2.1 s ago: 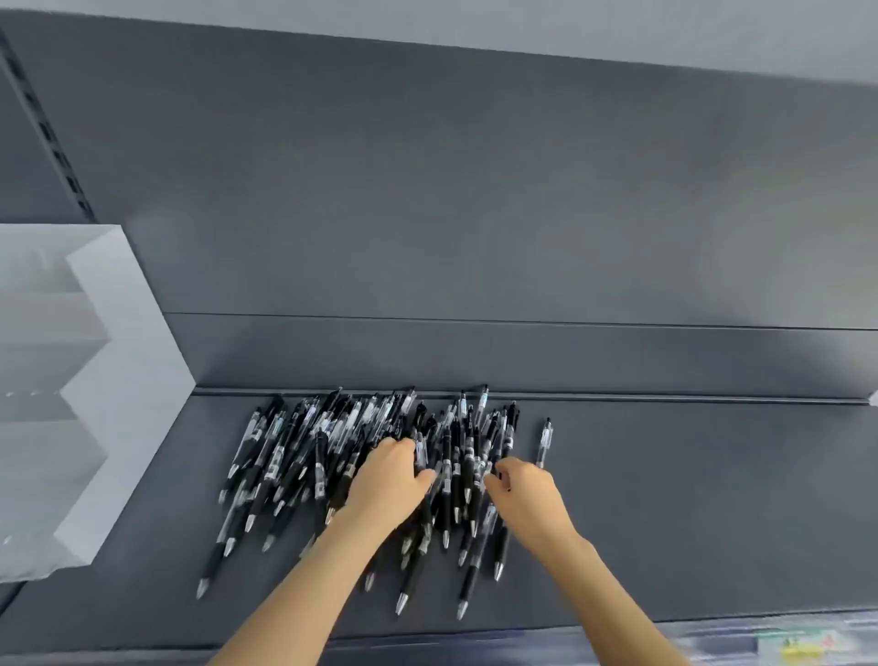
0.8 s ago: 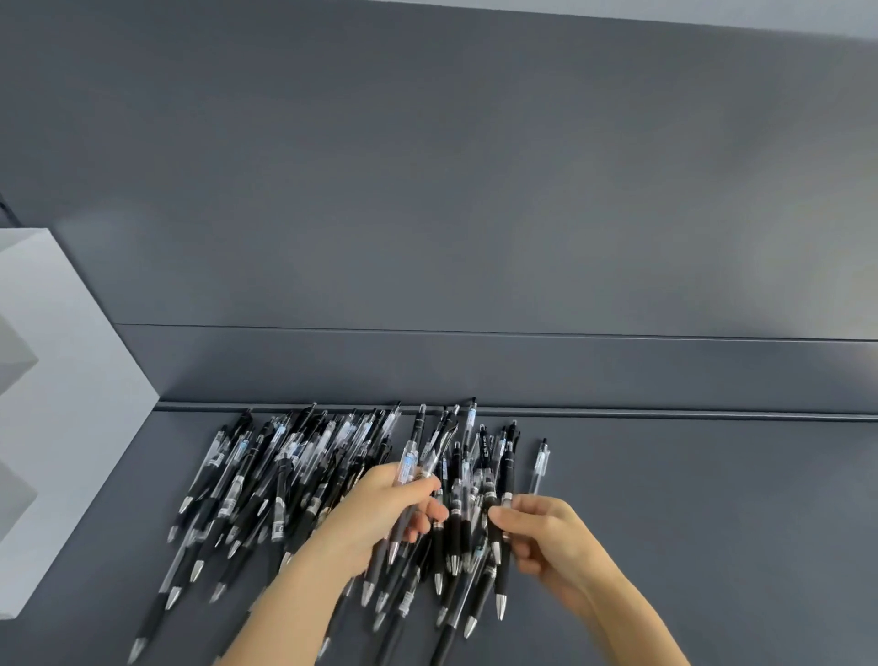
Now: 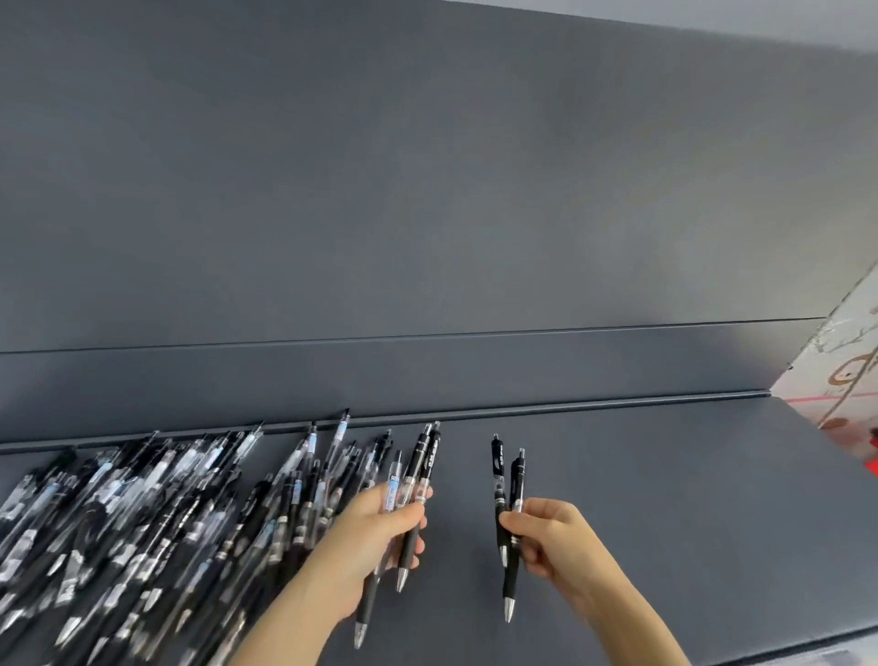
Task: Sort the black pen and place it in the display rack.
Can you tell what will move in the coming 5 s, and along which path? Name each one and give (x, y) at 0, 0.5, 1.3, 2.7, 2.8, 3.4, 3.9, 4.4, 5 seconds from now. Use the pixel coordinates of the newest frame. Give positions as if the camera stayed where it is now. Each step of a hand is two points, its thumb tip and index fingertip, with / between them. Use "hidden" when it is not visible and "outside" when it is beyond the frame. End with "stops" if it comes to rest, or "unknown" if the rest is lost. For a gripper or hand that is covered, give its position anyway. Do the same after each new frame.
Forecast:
pair of black pens: (509, 522) (678, 526) (618, 513) (601, 518) (601, 518) (601, 518) (601, 518) (603, 508) (586, 509)
clear pen with black grip: (379, 549) (571, 553) (572, 539) (567, 544) (573, 539) (563, 528) (659, 484) (790, 504) (746, 501)
black pen: (418, 505) (587, 511) (585, 498) (627, 528) (627, 528) (627, 528) (627, 528) (606, 518) (594, 522)
black pen: (407, 488) (581, 493) (579, 489) (583, 516) (583, 512) (639, 498) (690, 543) (642, 524) (620, 520)
left hand: (418, 509)/(433, 497) (594, 510)/(608, 499) (594, 497)/(605, 482) (596, 506)/(601, 498) (602, 503)/(604, 493) (582, 485)/(593, 491) (655, 465)/(671, 470) (644, 486)/(619, 456) (621, 500)/(603, 475)
right hand: (499, 525)/(504, 534) (673, 527)/(694, 533) (616, 519)/(624, 513) (620, 489)/(626, 508) (612, 503)/(618, 522) (650, 505)/(662, 526) (674, 506)/(681, 519) (803, 517)/(827, 538) (761, 507)/(759, 520)

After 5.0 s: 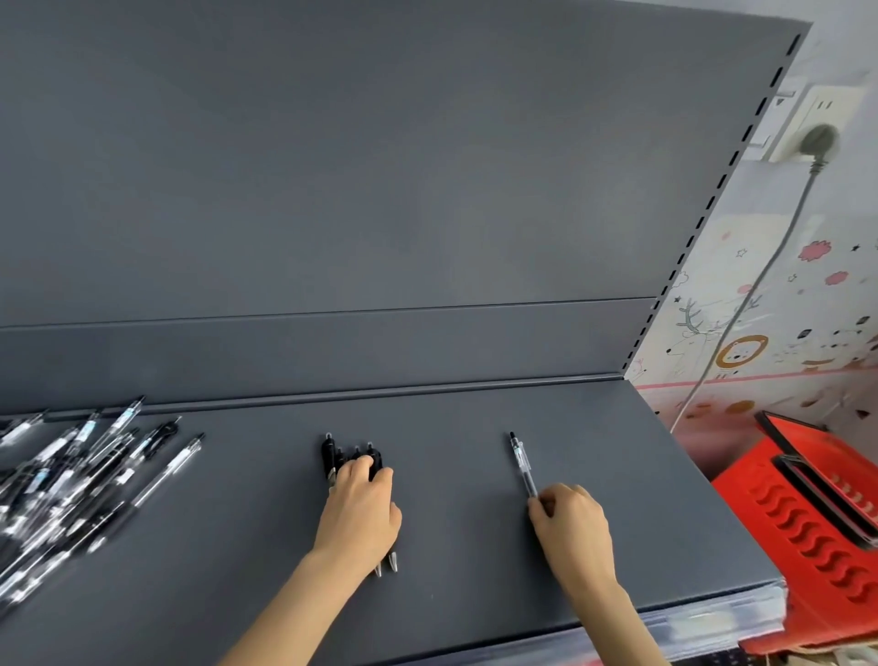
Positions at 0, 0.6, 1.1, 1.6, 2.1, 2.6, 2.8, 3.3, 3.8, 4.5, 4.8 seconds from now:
clear pen with black grip: (147, 492) (147, 492) (147, 492) (140, 483) (121, 492) (130, 487) (155, 489) (255, 473) (330, 467) (566, 470) (559, 474)
clear pen with black grip: hidden hidden hidden hidden outside outside outside (168, 463) (264, 479) (553, 483) (545, 478)
black pen: hidden hidden hidden hidden hidden (80, 505) (116, 497) (228, 467) (276, 472) (427, 469) (434, 472)
black pen: hidden hidden hidden hidden (3, 517) (65, 515) (99, 512) (224, 475) (264, 486) (412, 480) (418, 483)
left hand: (388, 487)/(389, 462) (303, 487)/(298, 451) outside/(5, 501) (48, 501)/(23, 489) (37, 491)/(40, 483) (109, 467)/(139, 465) (138, 460)/(173, 464) (240, 489)/(255, 470) (308, 476)/(312, 472) (436, 468)/(448, 462) (441, 472)/(452, 467)
right hand: (538, 494)/(541, 507) (419, 475)/(428, 451) (186, 517)/(196, 515) (131, 489)/(142, 478) (112, 488)/(101, 485) (126, 480)/(103, 478) (152, 479)/(130, 480) (238, 468)/(238, 503) (315, 465)/(307, 492) (567, 480)/(563, 486) (558, 481)/(564, 476)

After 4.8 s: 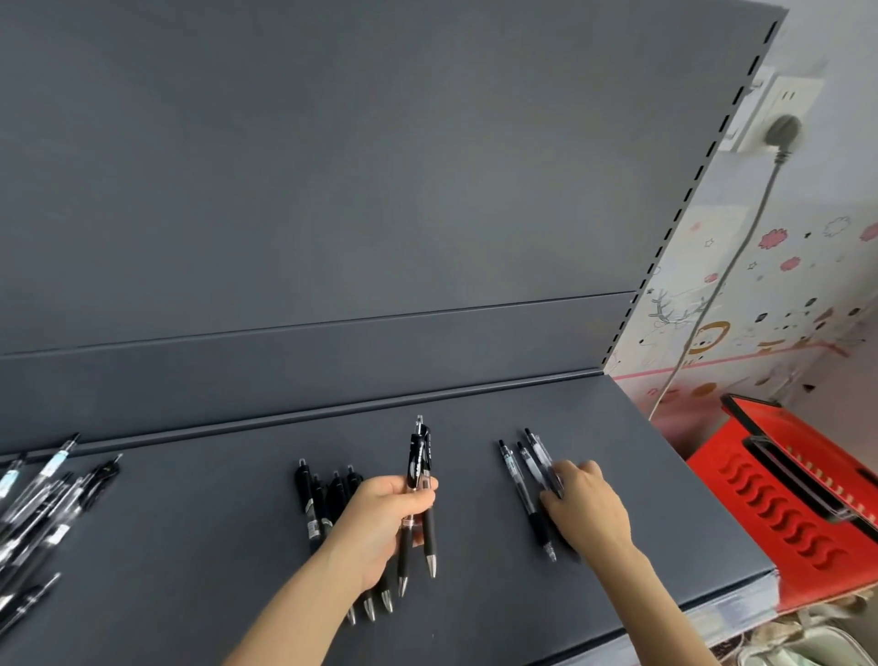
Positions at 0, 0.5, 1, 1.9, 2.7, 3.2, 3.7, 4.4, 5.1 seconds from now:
black pen: (427, 497) (415, 489) (377, 511) (381, 534) stops
black pen: (409, 511) (397, 506) (252, 521) (290, 543) (285, 545) (285, 545) (285, 545) hidden hidden
black pen: hidden hidden hidden outside outside (10, 585) (20, 577) (247, 537) hidden
black pen: hidden hidden hidden hidden hidden hidden outside (156, 560) (224, 539)
clear pen with black grip: hidden hidden hidden hidden hidden hidden outside (120, 570) (157, 559)
clear pen with black grip: hidden hidden hidden hidden hidden hidden outside (79, 645) (115, 640)
left hand: (433, 495)/(445, 489) (420, 488)/(433, 480) (268, 491)/(275, 511) (295, 515)/(282, 498) outside outside outside (142, 582)/(139, 580) (166, 574)/(182, 567)
right hand: (552, 488)/(557, 483) (475, 476)/(472, 499) (381, 541)/(382, 559) (386, 533)/(386, 519) (74, 611)/(88, 589) (49, 543)/(46, 547) (33, 585)/(46, 552) (264, 540)/(271, 522) (215, 529)/(204, 547)

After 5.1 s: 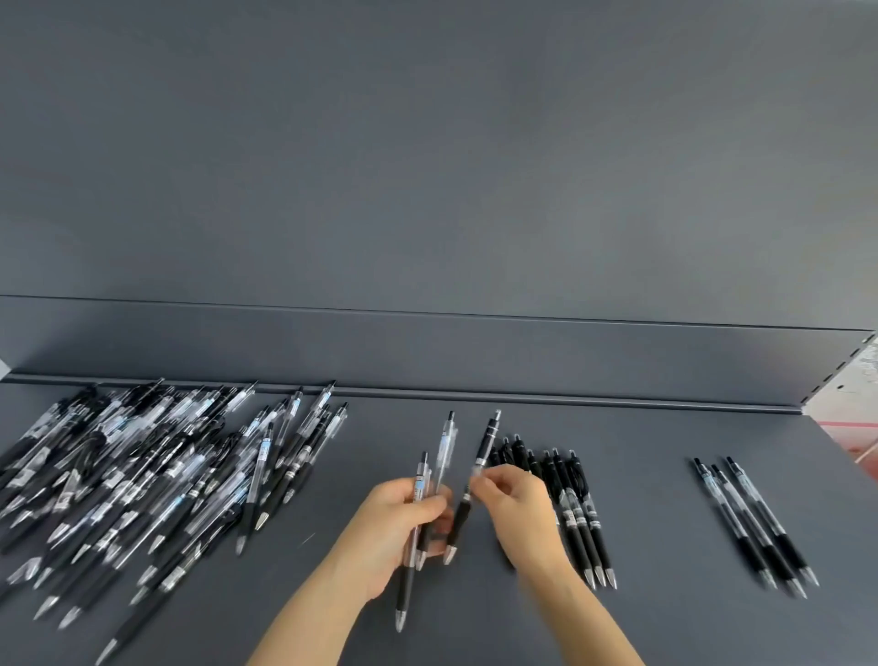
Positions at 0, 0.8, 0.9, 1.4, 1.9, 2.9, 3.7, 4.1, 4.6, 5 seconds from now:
black pen: (472, 486) (487, 501) (489, 503) (498, 512) (498, 512) hidden hidden hidden hidden hidden
clear pen with black grip: (436, 488) (547, 489) (579, 497) (761, 532) (750, 527) hidden hidden hidden hidden hidden
clear pen with black grip: (412, 541) (469, 519) (499, 507) (692, 524) (722, 526) hidden hidden hidden hidden hidden
black pen: hidden hidden hidden hidden hidden hidden (293, 474) (317, 490) (358, 478) (419, 485)
clear pen with black grip: hidden hidden hidden hidden hidden hidden (265, 439) (275, 455) (325, 444) (405, 456)
clear pen with black grip: hidden hidden hidden hidden hidden hidden hidden hidden (289, 446) (371, 476)
clear pen with black grip: hidden hidden hidden hidden hidden hidden hidden (257, 436) (291, 574) (291, 574)
left hand: (443, 501)/(455, 498) (508, 481)/(514, 498) (534, 469)/(536, 491) (687, 508)/(695, 506) (716, 501)/(701, 477) (324, 475)/(311, 446) (244, 453)/(235, 437) (231, 417)/(233, 417) (303, 422)/(297, 449) (401, 462)/(408, 458)
right hand: (473, 475)/(468, 487) (550, 468)/(541, 492) (582, 475)/(575, 495) (771, 528)/(756, 522) (775, 517)/(765, 518) (445, 479)/(447, 449) (298, 459)/(317, 448) (324, 477)/(337, 469) (358, 466)/(357, 464) (415, 466)/(413, 465)

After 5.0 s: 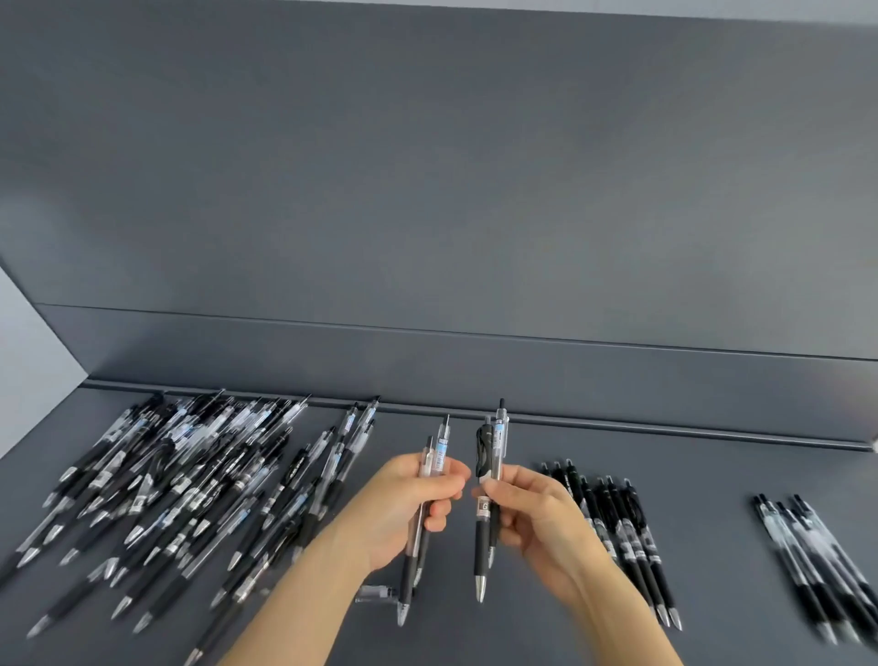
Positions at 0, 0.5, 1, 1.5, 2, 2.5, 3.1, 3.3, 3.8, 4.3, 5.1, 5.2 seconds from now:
black pen: (483, 509) (568, 550) (656, 563) (738, 570) (696, 568) (704, 518) (704, 518) (704, 518) (704, 518) (704, 518) (670, 547) (659, 535)
clear pen with black grip: (495, 483) (614, 528) (788, 550) outside outside outside hidden hidden hidden hidden hidden hidden
clear pen with black grip: (432, 497) (525, 523) (608, 532) (680, 540) (638, 528) (644, 524) (807, 563) (841, 569) (855, 585) (852, 579) hidden hidden
clear pen with black grip: (416, 530) (507, 556) (591, 567) (663, 574) (630, 562) (631, 554) (707, 547) (732, 551) (794, 604) (814, 600) (829, 596) hidden
left hand: (461, 484)/(469, 480) (565, 509)/(561, 509) (647, 527)/(645, 523) (725, 536)/(720, 528) (648, 505)/(675, 506) (656, 494)/(671, 493) (744, 485)/(754, 508) (742, 521)/(766, 520) (734, 521)/(731, 495) (774, 541)/(758, 517) (565, 490)/(567, 472) (487, 491)/(494, 469)
right hand: (476, 489)/(475, 488) (565, 526)/(547, 519) (739, 555)/(740, 561) (752, 538)/(759, 567) (690, 560)/(688, 571) (665, 539)/(668, 571) (808, 581)/(800, 574) (840, 591)/(841, 598) (854, 593)/(843, 581) (864, 584)/(837, 564) (646, 511)/(629, 494) (585, 509)/(572, 494)

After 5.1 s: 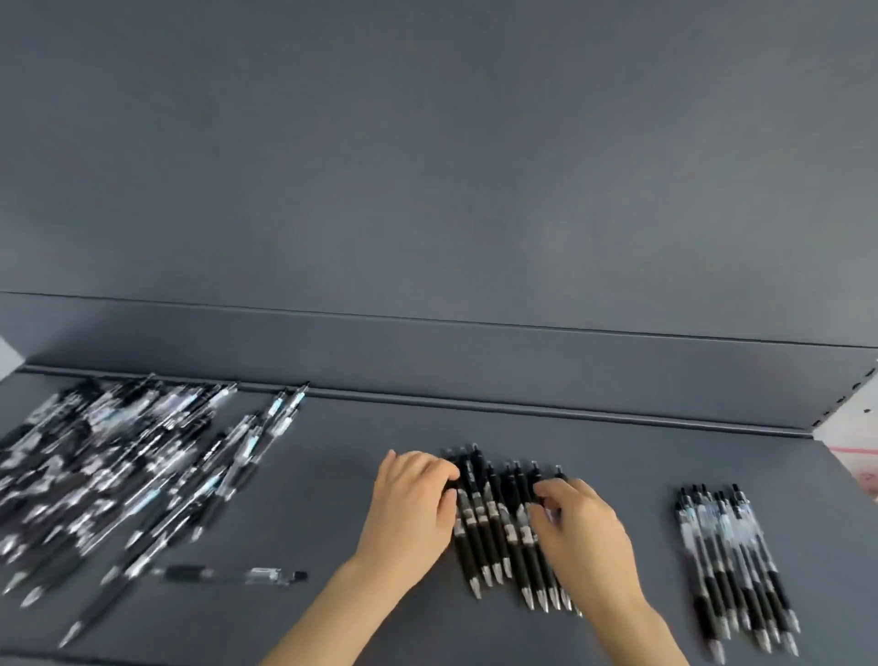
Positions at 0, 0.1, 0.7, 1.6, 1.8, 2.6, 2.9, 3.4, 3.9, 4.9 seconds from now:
clear pen with black grip: hidden hidden hidden (263, 482) (297, 482) (394, 452) (454, 454) (560, 498) (670, 525) (777, 568)
clear pen with black grip: hidden hidden hidden (262, 453) (270, 469) (270, 469) (270, 469) (270, 469) (270, 469) hidden
bunch of clear pens: hidden hidden (178, 494) (171, 475) (168, 468) (328, 506) (392, 514) (510, 488) (584, 514) (695, 566)
left hand: (455, 472)/(466, 455) (377, 473)/(391, 451) (179, 487)/(182, 484) (182, 458)/(157, 478) (183, 443)/(151, 468) (360, 495)/(335, 525) (427, 504)/(405, 540) (529, 511)/(536, 514) (614, 530)/(617, 524) (706, 548)/(683, 510)
right hand: (538, 493)/(529, 476) (476, 491)/(470, 476) (282, 472)/(287, 472) (273, 469)/(278, 460) (301, 466)/(304, 471) (387, 426)/(374, 440) (432, 443)/(428, 459) (542, 480)/(533, 492) (637, 518)/(658, 544) (788, 547)/(773, 548)

